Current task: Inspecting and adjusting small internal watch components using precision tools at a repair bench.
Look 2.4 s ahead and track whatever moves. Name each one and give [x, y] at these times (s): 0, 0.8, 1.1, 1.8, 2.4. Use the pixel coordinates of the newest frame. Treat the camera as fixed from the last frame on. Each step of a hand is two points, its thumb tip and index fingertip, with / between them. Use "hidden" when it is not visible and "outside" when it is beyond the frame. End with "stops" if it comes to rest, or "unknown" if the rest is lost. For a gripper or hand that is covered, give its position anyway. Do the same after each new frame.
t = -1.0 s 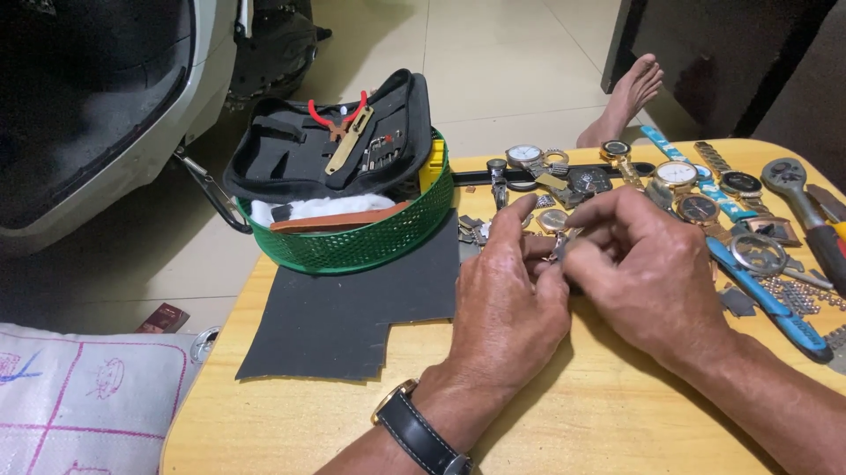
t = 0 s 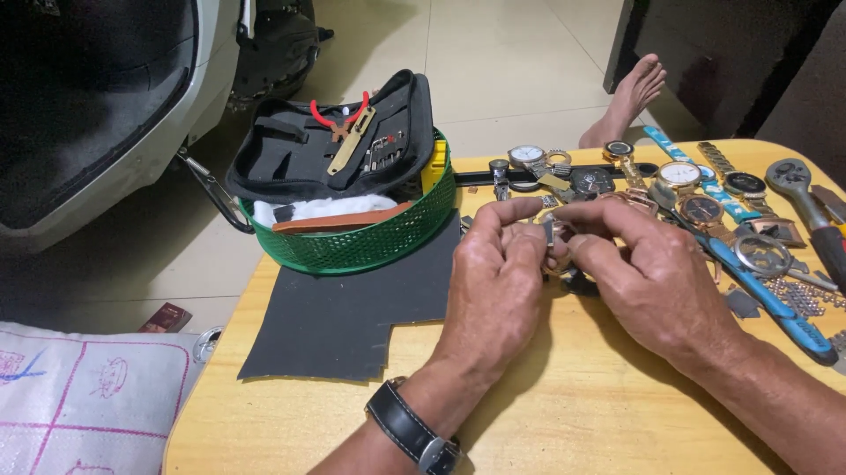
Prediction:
metal wristwatch case: [558, 256] [570, 264] [569, 260] [567, 260] [578, 254]
small gray sandpaper piece: [549, 227] [564, 234] [562, 238] [563, 245] [590, 226]
left hand: [535, 231]/[540, 204] [555, 249]/[554, 213] [567, 260]/[540, 201] [564, 269]/[536, 201] [572, 271]/[544, 203]
right hand: [584, 244]/[564, 220] [580, 233]/[568, 239] [574, 234]/[568, 237] [575, 237]/[564, 255] [603, 213]/[585, 228]

